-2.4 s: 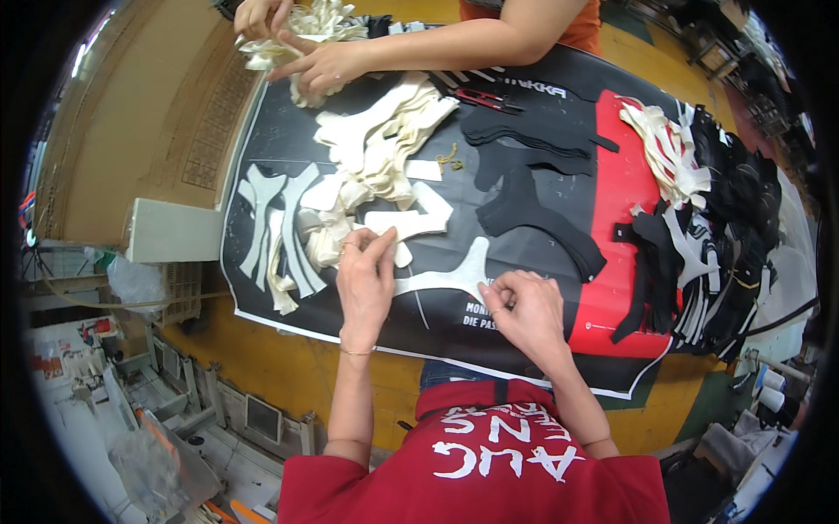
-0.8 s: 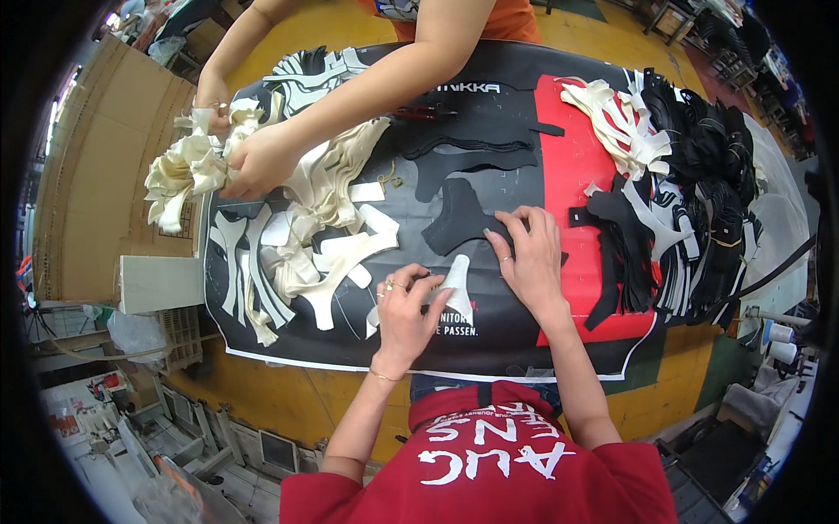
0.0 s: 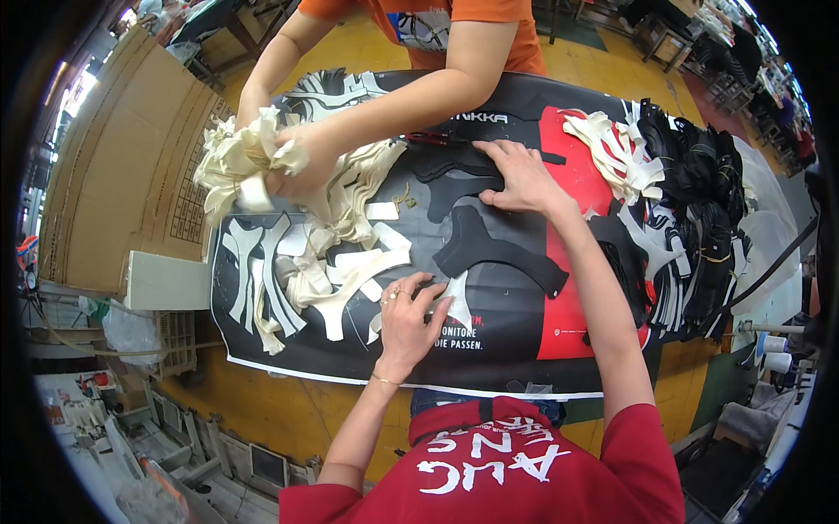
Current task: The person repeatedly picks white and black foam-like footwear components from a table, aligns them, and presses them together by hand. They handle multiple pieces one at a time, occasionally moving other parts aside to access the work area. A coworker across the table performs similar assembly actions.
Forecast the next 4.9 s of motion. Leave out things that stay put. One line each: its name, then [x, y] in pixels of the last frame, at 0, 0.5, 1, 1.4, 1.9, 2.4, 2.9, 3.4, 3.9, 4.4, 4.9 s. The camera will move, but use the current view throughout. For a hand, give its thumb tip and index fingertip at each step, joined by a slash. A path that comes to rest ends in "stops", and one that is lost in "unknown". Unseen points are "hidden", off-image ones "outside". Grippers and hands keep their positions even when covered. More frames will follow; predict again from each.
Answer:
white Y-shaped reinforcement piece: [454, 299] [465, 313] [465, 313] [465, 313] [465, 313] [465, 313] [465, 313] [465, 313] [465, 313] [446, 328] [450, 340]
stack of black Y-shaped panels: [482, 246] [482, 246] [482, 246] [482, 246] [482, 246] [482, 246] [482, 246] [475, 253] [472, 267] [473, 257] [483, 259]
black Y-shaped panels: [452, 190] [452, 190] [485, 194] [486, 190] [486, 191] [460, 199] [498, 191] [506, 163] [510, 160] [505, 168] [505, 168]
stack of black curved panels: [459, 162] [458, 171] [483, 180] [491, 181] [490, 182] [469, 167] [469, 167] [469, 167] [500, 175] [481, 176] [481, 176]
narrow black foam strip: [551, 157] [536, 153] [522, 149] [537, 143] [542, 131] [564, 159] stops
left hand: [447, 302]/[440, 287] [465, 272]/[460, 244] [478, 209]/[468, 172] [471, 201]/[463, 165] [462, 195]/[457, 165] [434, 140]/[424, 129] [497, 169]/[482, 185] [480, 168]/[487, 147] [476, 166]/[480, 141] [423, 337]/[419, 318] [422, 345]/[419, 335]
right hand: [488, 193]/[481, 142] [493, 200]/[494, 169] [516, 165]/[522, 143] [535, 171]/[546, 147] [525, 142]/[538, 132] [487, 209]/[517, 201] [485, 188]/[485, 210] [476, 272]/[490, 246] [482, 284]/[493, 257] [489, 269]/[498, 244] [458, 344]/[469, 299]

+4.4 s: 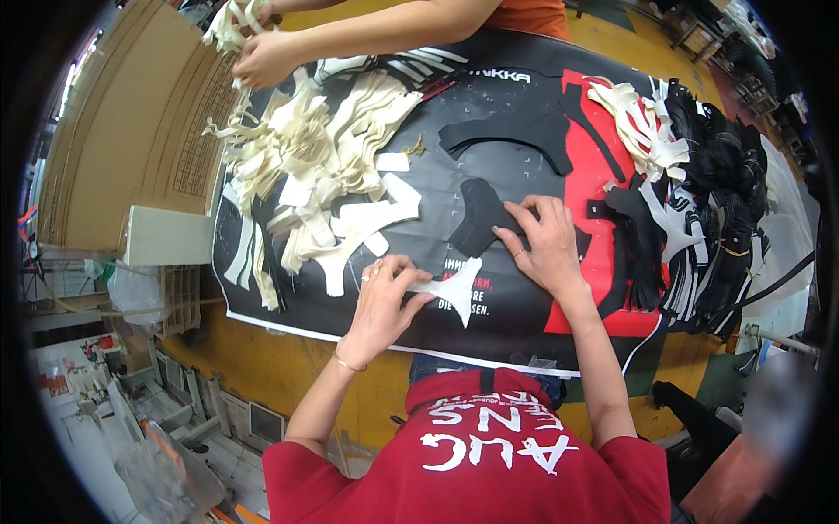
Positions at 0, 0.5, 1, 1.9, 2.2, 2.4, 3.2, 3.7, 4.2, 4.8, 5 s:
white Y-shaped reinforcement piece: [452, 288] [456, 301] [548, 230] [530, 310] [547, 250] [554, 223] [549, 198] stops
black curved shoe panel: hidden hidden hidden [504, 197] [541, 216] stops
stack of black Y-shaped panels: [485, 216] [496, 220] [496, 220] [457, 259] [482, 299] stops
left hand: [428, 298]/[425, 277] [426, 306]/[423, 295] [495, 230]/[497, 220] [500, 305]/[499, 299] [499, 270]/[500, 262] [513, 243]/[508, 241] [513, 223]/[499, 223] [514, 221]/[497, 224] stops
right hand: [502, 231]/[513, 206] [464, 308]/[478, 260] [537, 159]/[564, 144] [525, 223]/[537, 219] [552, 250]/[552, 240] [537, 263]/[536, 249] [537, 231]/[551, 233] [549, 227]/[559, 230] [550, 225]/[563, 230] [556, 247]/[578, 229] [561, 247]/[582, 229]

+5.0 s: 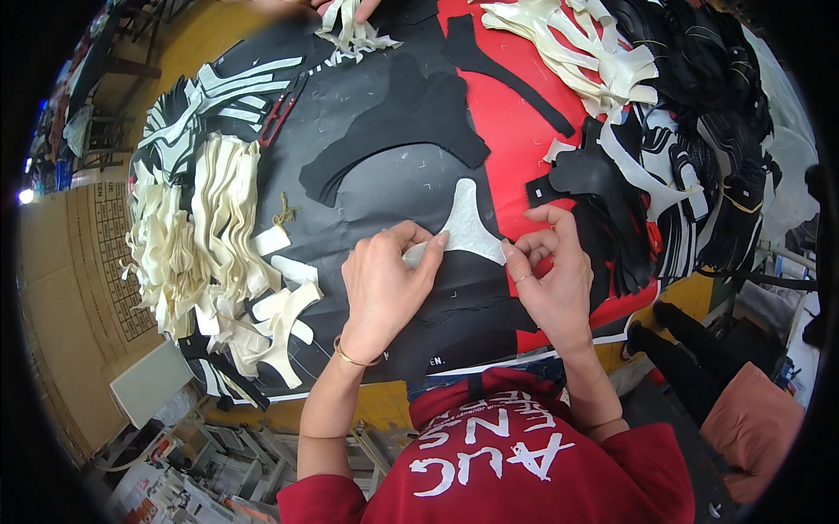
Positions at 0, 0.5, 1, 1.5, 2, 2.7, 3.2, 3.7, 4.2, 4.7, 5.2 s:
white Y-shaped reinforcement piece: [463, 231] [462, 231] [463, 229] [449, 233] [441, 237] [437, 239] [458, 222] [470, 201] [471, 200] [472, 197] [457, 187]
black curved shoe panel: [480, 217] [480, 217] [480, 217] [480, 217] [480, 217] [480, 217] [480, 217] [480, 217] [480, 217] [480, 217] [455, 203]
left hand: [441, 236]/[420, 248] [445, 236]/[421, 248] [445, 236]/[421, 247] [450, 234]/[430, 241] [381, 263]/[365, 258] [386, 276]/[363, 271] [386, 264]/[365, 256] [387, 258]/[368, 251] [379, 243]/[367, 254] [376, 285]/[382, 246] [383, 271]/[379, 229]
right hand: [509, 248]/[531, 216] [508, 243]/[536, 226] [508, 263]/[500, 241] [451, 265]/[459, 195] [448, 266]/[441, 207] [452, 262]/[446, 203] [410, 305]/[393, 240] [418, 280]/[398, 222] [412, 287]/[390, 232] [411, 280]/[386, 232] [491, 204]/[523, 149]

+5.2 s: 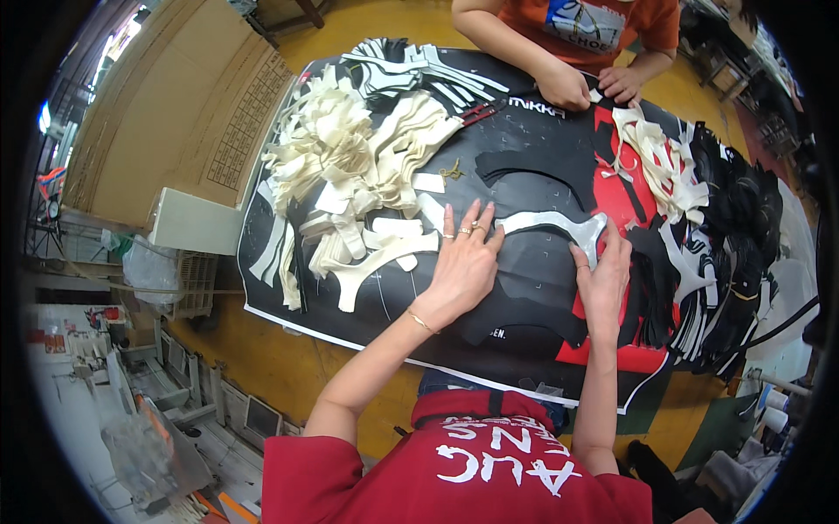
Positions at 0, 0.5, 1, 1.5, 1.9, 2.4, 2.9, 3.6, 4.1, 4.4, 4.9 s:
white Y-shaped reinforcement piece: [564, 224] [548, 229] [551, 217] [551, 217] [551, 216] [553, 219] [552, 219] [446, 289] [333, 283] [423, 306] [408, 259]
black curved shoe panel: [561, 231] [556, 236] [543, 225] [542, 224] [543, 224] [545, 227] [545, 228] [418, 306] [322, 294] [409, 316] [397, 266]
bunch of black panels with white reinforcement: [269, 249] [269, 249] [269, 249] [272, 214] [269, 204] [275, 215] [215, 217] [397, 239] [295, 273] [394, 275] [385, 232]
white Y-shaped reinforcement piece: [366, 266] [366, 266] [366, 266] [366, 266] [366, 266] [366, 266] [366, 266] [367, 266] [368, 265] [423, 236] [507, 244]
cream backing paper scrap: hidden hidden hidden hidden hidden hidden hidden hidden [395, 230] [418, 229] [558, 220]
left hand: [483, 257]/[498, 226] [442, 262]/[440, 229] [316, 261]/[295, 249] [270, 229]/[271, 235] [267, 215]/[257, 214] [288, 229]/[269, 221] [213, 234]/[212, 232] [384, 285]/[357, 235] [288, 305]/[275, 289] [374, 300]/[373, 273] [364, 251]/[359, 221]
right hand: [576, 249]/[611, 220] [556, 249]/[590, 224] [568, 237]/[586, 258] [569, 236]/[588, 257] [569, 237]/[586, 258] [568, 237]/[585, 259] [567, 238]/[580, 257] [428, 276]/[417, 269] [405, 260]/[405, 210] [439, 253]/[433, 229] [579, 252]/[574, 225]

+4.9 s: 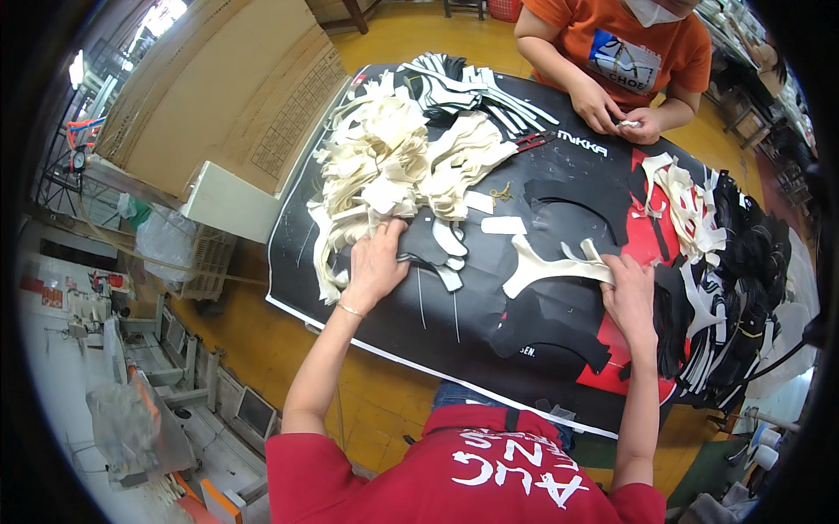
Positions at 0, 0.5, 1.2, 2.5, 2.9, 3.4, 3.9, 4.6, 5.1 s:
white Y-shaped reinforcement piece: [443, 272] [405, 258] hidden hidden hidden hidden hidden hidden hidden
black curved shoe panel: [439, 276] [401, 262] hidden hidden hidden hidden hidden hidden hidden
stack of black Y-shaped panels: [532, 325] [532, 325] [553, 318] [566, 312] [556, 326] [559, 306] stops
bunch of black panels with white reinforcement: [426, 242] [404, 229] [405, 243] [400, 231] stops
white Y-shaped reinforcement piece: [544, 269] [579, 260] [577, 249] [577, 249] [577, 249] [577, 249] [554, 240] [571, 233] [568, 231]
cream backing paper scrap: [590, 252] [621, 253] [614, 266] [652, 240] [467, 198] hidden hidden hidden hidden
left hand: [401, 259]/[401, 228] [372, 237]/[379, 201] [385, 268]/[364, 242] [559, 310]/[558, 271] [546, 308]/[558, 268] [540, 305]/[542, 272] [517, 237]/[515, 226] [539, 228]/[542, 232] [542, 234]/[544, 237]
right hand: [605, 283]/[604, 258] [633, 287]/[634, 260] [552, 357]/[572, 320] [665, 245]/[674, 214] [473, 219]/[455, 195] [609, 297]/[615, 287] [538, 231]/[555, 222] [549, 237]/[567, 214] [551, 242]/[570, 233]

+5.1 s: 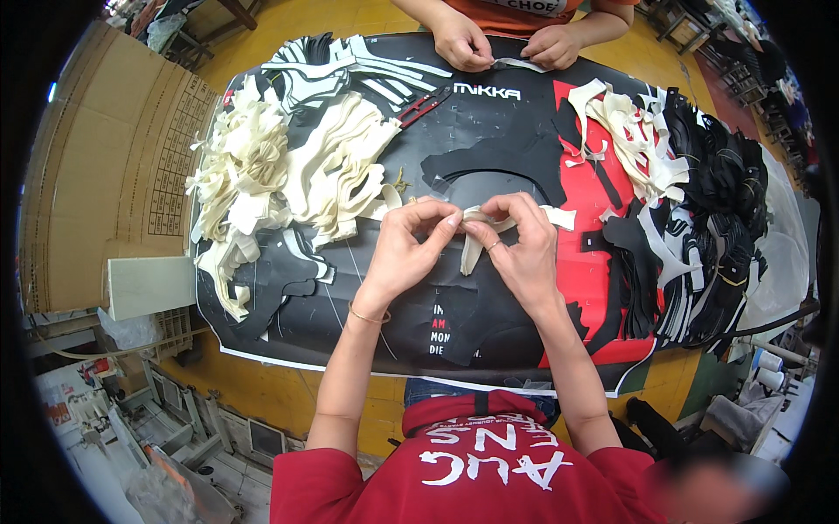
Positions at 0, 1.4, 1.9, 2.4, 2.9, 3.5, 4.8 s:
white Y-shaped reinforcement piece: [475, 229] [498, 242] [501, 246] [448, 210] [302, 211] [502, 297] [515, 307]
cream Y-shaped backing paper: hidden hidden hidden [504, 252] [581, 262] [595, 248] [595, 248]
left hand: [456, 218]/[460, 219] [469, 248]/[476, 242] [469, 251]/[475, 248] [403, 181]/[418, 184] [266, 189]/[279, 177] [517, 320]/[519, 310] [487, 335]/[499, 316]
right hand: [469, 225]/[489, 209] [489, 248]/[479, 245] [489, 256]/[477, 256] [542, 281]/[532, 281] [626, 267]/[615, 277] [528, 321]/[510, 296] [508, 340]/[496, 331]

